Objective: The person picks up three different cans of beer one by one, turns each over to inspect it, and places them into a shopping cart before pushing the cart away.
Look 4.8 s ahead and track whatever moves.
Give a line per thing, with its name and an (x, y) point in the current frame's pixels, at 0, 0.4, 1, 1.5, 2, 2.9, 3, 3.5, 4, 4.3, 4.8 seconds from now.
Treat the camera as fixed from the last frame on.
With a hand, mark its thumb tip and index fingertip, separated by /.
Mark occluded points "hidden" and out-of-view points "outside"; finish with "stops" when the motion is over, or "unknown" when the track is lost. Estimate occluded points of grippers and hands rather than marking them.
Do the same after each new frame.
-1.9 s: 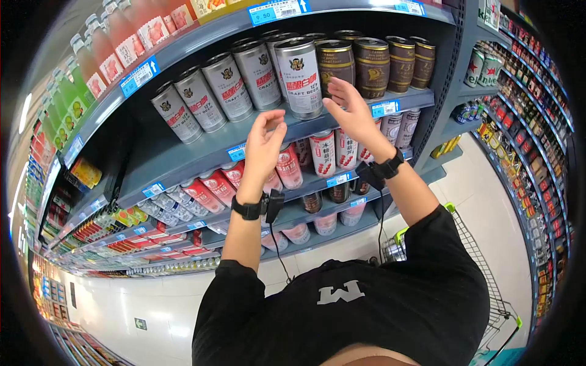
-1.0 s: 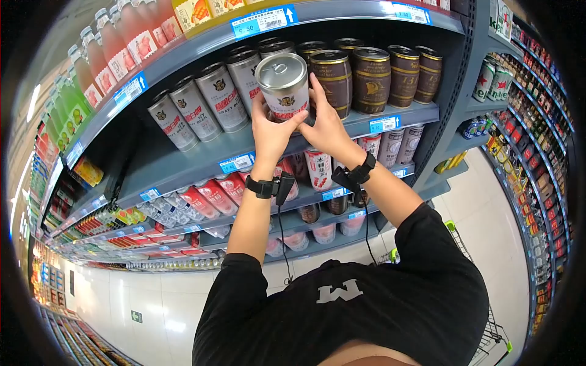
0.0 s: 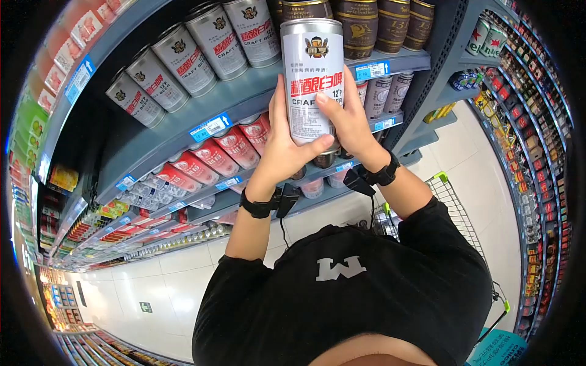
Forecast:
silver craft beer can with white label: (313, 82) (311, 96) (332, 103) (332, 108) (322, 113) (326, 133) (325, 131) (309, 130) (307, 127) (307, 146) (310, 138)
left hand: (330, 137)/(280, 78) (322, 144)/(289, 91) (328, 149)/(308, 104) (319, 156)/(319, 115) (323, 149)/(321, 123) (309, 161)/(344, 140) (309, 156)/(332, 132) (296, 148)/(327, 132) (312, 175)/(290, 119) (314, 157)/(293, 110) (320, 167)/(295, 106)
right hand: (316, 98)/(331, 57) (337, 92)/(328, 66) (349, 100)/(328, 84) (357, 95)/(332, 82) (334, 96)/(333, 73) (341, 112)/(317, 91) (327, 113)/(317, 85) (326, 97)/(313, 82) (318, 166)/(328, 75) (312, 165)/(309, 103) (315, 170)/(317, 96)

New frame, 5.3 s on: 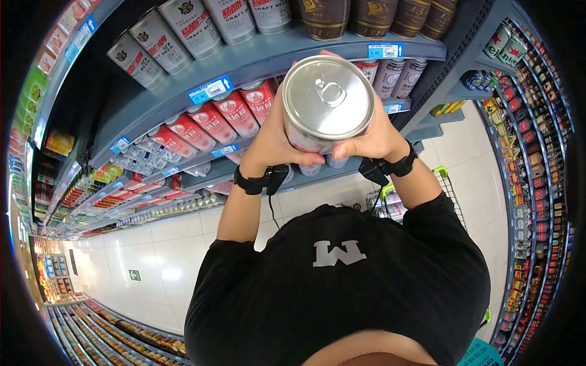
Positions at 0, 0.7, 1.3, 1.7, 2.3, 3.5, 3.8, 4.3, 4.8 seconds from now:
silver craft beer can with white label: (327, 103) (332, 106) (388, 173) (459, 225) (443, 274) (407, 268) (406, 267) (401, 267) (409, 270)
left hand: (324, 165)/(298, 78) (296, 81)/(337, 93) (377, 144)/(396, 165) (451, 194)/(454, 217) (432, 278)/(439, 264) (406, 277)/(399, 272) (407, 277)/(400, 273) (409, 260)/(406, 261) (409, 219)/(408, 213)
right hand: (335, 160)/(326, 55) (362, 82)/(359, 62) (414, 161)/(398, 176) (469, 229)/(464, 208) (456, 268)/(455, 268) (411, 257)/(409, 266) (408, 255)/(416, 264) (407, 256)/(413, 265) (418, 265)/(417, 266)

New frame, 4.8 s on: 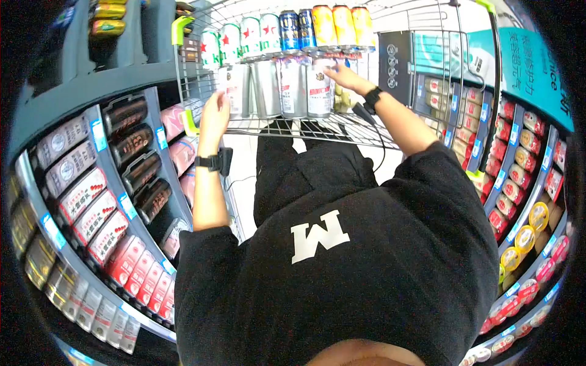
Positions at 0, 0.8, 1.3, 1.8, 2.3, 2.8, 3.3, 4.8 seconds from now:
brown and gold barrel-shaped beer can: (60, 283) (60, 283) (60, 283) (59, 285) (62, 289) (63, 314) (77, 317) (80, 284)
left hand: (227, 98)/(222, 93) (115, 240)/(113, 231) (85, 311)/(80, 309) (60, 286)/(62, 292) (62, 289)/(65, 300) (68, 313)/(73, 332) (92, 346)/(80, 337) (89, 317)/(77, 294)
right hand: (322, 73)/(329, 68) (101, 94)/(112, 77) (61, 305)/(50, 296) (63, 297)/(52, 297) (64, 304)/(50, 291) unknown

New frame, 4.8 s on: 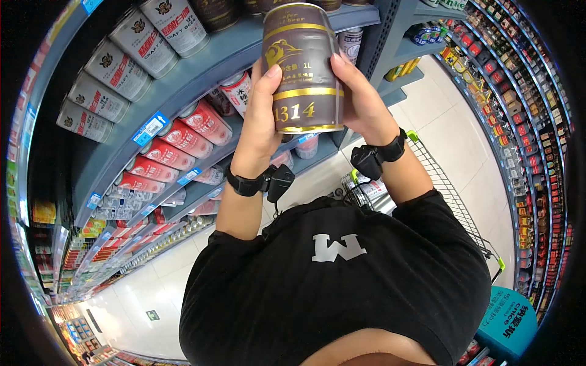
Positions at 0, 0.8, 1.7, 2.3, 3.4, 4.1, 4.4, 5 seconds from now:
brown and gold barrel-shaped beer can: (303, 70) (309, 72) (324, 72) (316, 71) (322, 74) (313, 79) (321, 97) (409, 173)
left hand: (276, 66)/(283, 52) (323, 101)/(278, 49) (334, 101)/(295, 56) (295, 89)/(300, 72) (314, 125)/(284, 60) (322, 114)/(279, 55) (321, 123)/(301, 81) (403, 189)/(403, 154)
right hand: (335, 54)/(318, 38) (310, 72)/(338, 31) (327, 57)/(333, 37) (323, 59)/(326, 31) (322, 132)/(349, 33) (321, 76)/(334, 35) (333, 78)/(334, 65) (421, 167)/(425, 160)

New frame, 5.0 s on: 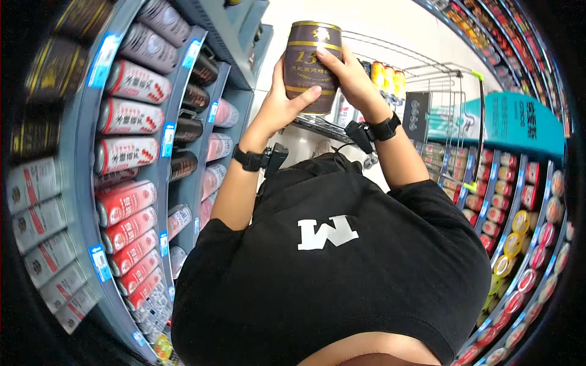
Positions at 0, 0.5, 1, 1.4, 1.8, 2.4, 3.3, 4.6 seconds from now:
brown and gold barrel-shaped beer can: (312, 68) (366, 76) (335, 91) (326, 96) (321, 99) stops
brown and gold barrel-shaped beer can: (33, 137) (33, 137) (33, 137) (33, 137) (33, 137) (33, 137) (33, 137) (40, 73)
left hand: (320, 90)/(290, 55) (368, 92)/(355, 78) (334, 104)/(318, 93) (328, 109)/(324, 97) (323, 111)/(320, 99) (309, 101)/(303, 96) (181, 146)/(177, 137) (58, 58)/(33, 96)
right hand: (318, 52)/(319, 41) (372, 66)/(369, 66) (335, 77)/(339, 80) (322, 89)/(335, 85) (318, 90)/(333, 92) (349, 107)/(352, 108) (186, 76)/(171, 67) unknown

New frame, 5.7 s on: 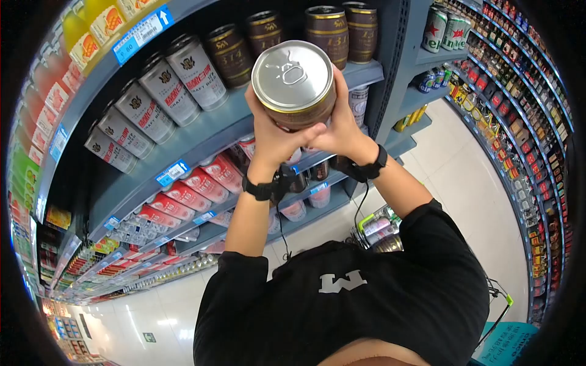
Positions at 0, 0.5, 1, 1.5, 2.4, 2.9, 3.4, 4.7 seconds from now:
brown and gold barrel-shaped beer can: (295, 87) (322, 152) (331, 146) (330, 149) (330, 153) (321, 155) (325, 157) (338, 166)
left hand: (325, 126)/(261, 76) (299, 141)/(307, 135) (340, 171)/(307, 131) (335, 177)/(302, 137) (315, 178)/(335, 163) (333, 191)/(322, 154) (331, 186)/(318, 144) (323, 149)/(340, 158)
right hand: (299, 126)/(330, 64) (338, 150)/(332, 126) (351, 140)/(334, 129) (352, 133)/(332, 127) (347, 135)/(332, 124) (325, 186)/(334, 125) (328, 188)/(340, 129) (352, 139)/(336, 146)

